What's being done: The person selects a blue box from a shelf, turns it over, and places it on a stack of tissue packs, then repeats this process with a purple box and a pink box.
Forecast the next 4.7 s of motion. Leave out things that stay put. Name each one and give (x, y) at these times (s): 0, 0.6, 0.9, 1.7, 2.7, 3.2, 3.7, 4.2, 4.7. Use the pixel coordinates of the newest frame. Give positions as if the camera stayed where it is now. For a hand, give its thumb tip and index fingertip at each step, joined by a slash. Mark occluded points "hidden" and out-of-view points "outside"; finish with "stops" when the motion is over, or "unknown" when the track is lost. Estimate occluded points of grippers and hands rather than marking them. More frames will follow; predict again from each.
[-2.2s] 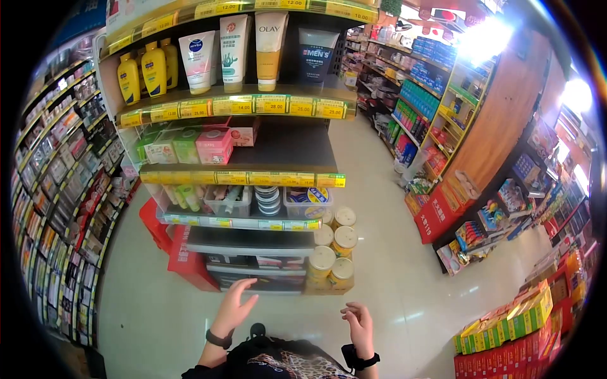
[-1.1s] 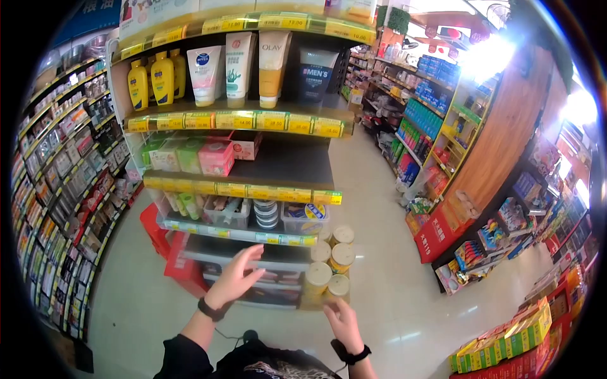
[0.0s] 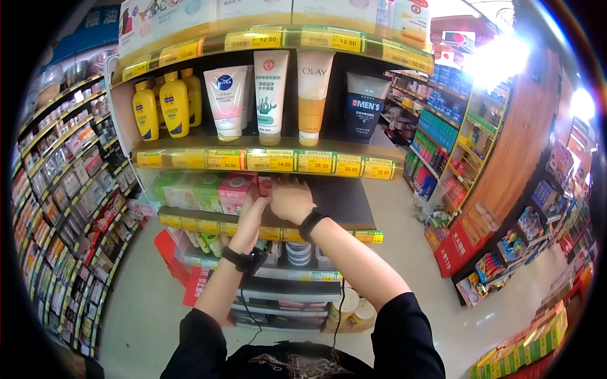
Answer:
shiny pink-purple cosmetic box: (269, 187) (276, 186) (276, 184) (292, 190) (458, 323) outside hidden hidden hidden
left hand: (268, 198)/(264, 179) (274, 187)/(270, 169) (276, 188)/(276, 174) (285, 202)/(290, 185) (415, 353)/(432, 308) outside outside unknown
right hand: (274, 200)/(273, 181) (288, 196)/(284, 183) (285, 188)/(281, 185) (295, 203)/(301, 195) (428, 360)/(458, 338) outside unknown

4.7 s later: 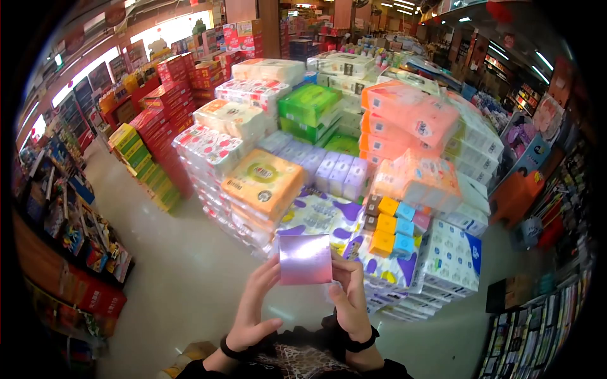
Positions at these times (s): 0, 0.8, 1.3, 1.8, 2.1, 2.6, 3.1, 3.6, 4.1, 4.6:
shiny pink-purple cosmetic box: (305, 260) (444, 231) (427, 231) (423, 229) (419, 221) (405, 238) hidden hidden hidden hidden
left hand: (285, 322)/(278, 264) (434, 257)/(427, 237) (401, 250)/(412, 233) (404, 254)/(410, 231) (352, 257)/(347, 236) (229, 295)/(214, 281) (176, 357)/(169, 349) (182, 378)/(168, 376) outside outside
right hand: (323, 287)/(332, 258) (443, 248)/(439, 244) (417, 250)/(425, 233) (417, 244)/(432, 229) (408, 236)/(421, 220) (314, 246)/(317, 231) (214, 277)/(208, 274) (178, 298)/(178, 300) (158, 308)/(160, 308) (157, 319)/(159, 318)

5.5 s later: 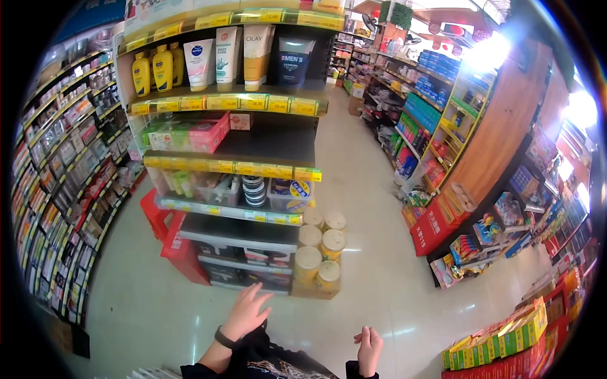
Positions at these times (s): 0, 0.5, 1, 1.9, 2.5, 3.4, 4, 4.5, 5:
shiny pink cosmetic box: (240, 121) (240, 121) (240, 121) hidden hidden (243, 134) (250, 138) (296, 139) (412, 235)
left hand: (269, 309)/(271, 294) (263, 324)/(264, 308) (259, 306)/(255, 283) (234, 116)/(240, 118) (236, 122)/(236, 121) (238, 116)/(245, 119) (244, 127)/(249, 126) (293, 154)/(295, 131) (391, 263)/(405, 217)
right hand: (361, 331)/(361, 335) (359, 336)/(359, 344) (347, 315)/(347, 324) (249, 125)/(254, 116) (248, 125)/(250, 117) (252, 132)/(252, 123) (253, 148)/(261, 136) (286, 157)/(314, 136) (378, 259)/(435, 247)

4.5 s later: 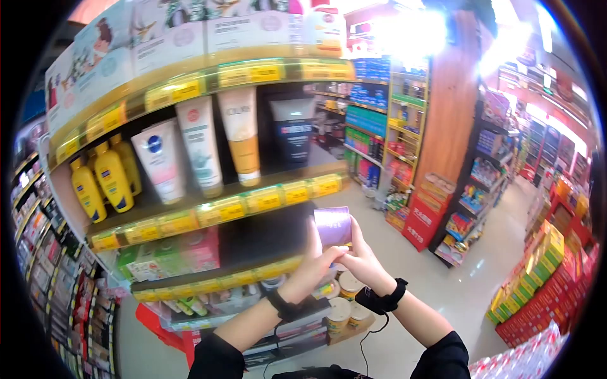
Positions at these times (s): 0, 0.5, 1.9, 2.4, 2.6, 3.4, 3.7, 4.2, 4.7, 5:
shiny pink cosmetic box: (333, 226) (479, 267) hidden hidden hidden hidden hidden hidden hidden hidden
left hand: (341, 246)/(318, 214) (475, 295)/(461, 251) unknown
right hand: (332, 252)/(345, 213) (467, 299)/(493, 262) unknown

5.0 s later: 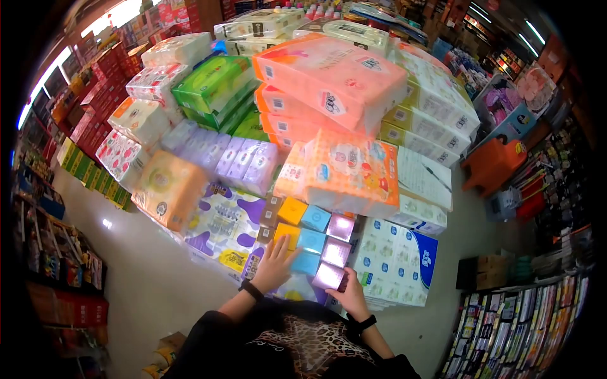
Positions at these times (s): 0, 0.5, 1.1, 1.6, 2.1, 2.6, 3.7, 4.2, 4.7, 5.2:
left hand: (289, 274)/(301, 247) (289, 270)/(300, 246) (289, 269)/(300, 246) (294, 276)/(296, 244) (272, 223)/(268, 208) (274, 217)/(271, 202) (266, 259)/(272, 228) (263, 237)/(258, 215) (267, 238)/(263, 217) (270, 240)/(263, 215)
right hand: (328, 290)/(346, 268) (326, 253)/(333, 233) (321, 226)/(322, 217) (323, 239)/(321, 219) (328, 302)/(330, 263) (330, 291)/(331, 259) unknown

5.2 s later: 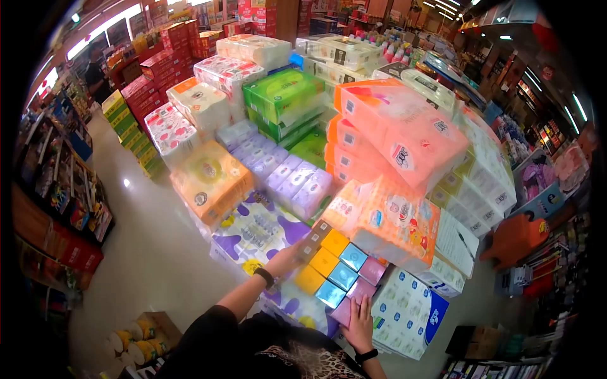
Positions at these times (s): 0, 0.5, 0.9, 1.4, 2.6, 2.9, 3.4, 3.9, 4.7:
left hand: (304, 265)/(304, 239) (311, 259)/(308, 237) (313, 260)/(308, 238) (309, 266)/(303, 241) (306, 305)/(323, 286) (317, 321)/(319, 298) (318, 332)/(315, 310) (261, 358)/(240, 337) (235, 367)/(211, 354)
right hand: (340, 327)/(355, 299) (340, 328)/(354, 300) (343, 323)/(354, 299) (340, 327)/(354, 301) (337, 325)/(355, 300) (342, 330)/(364, 305) (343, 329)/(353, 321) (342, 325)/(360, 310) (333, 324)/(369, 301)

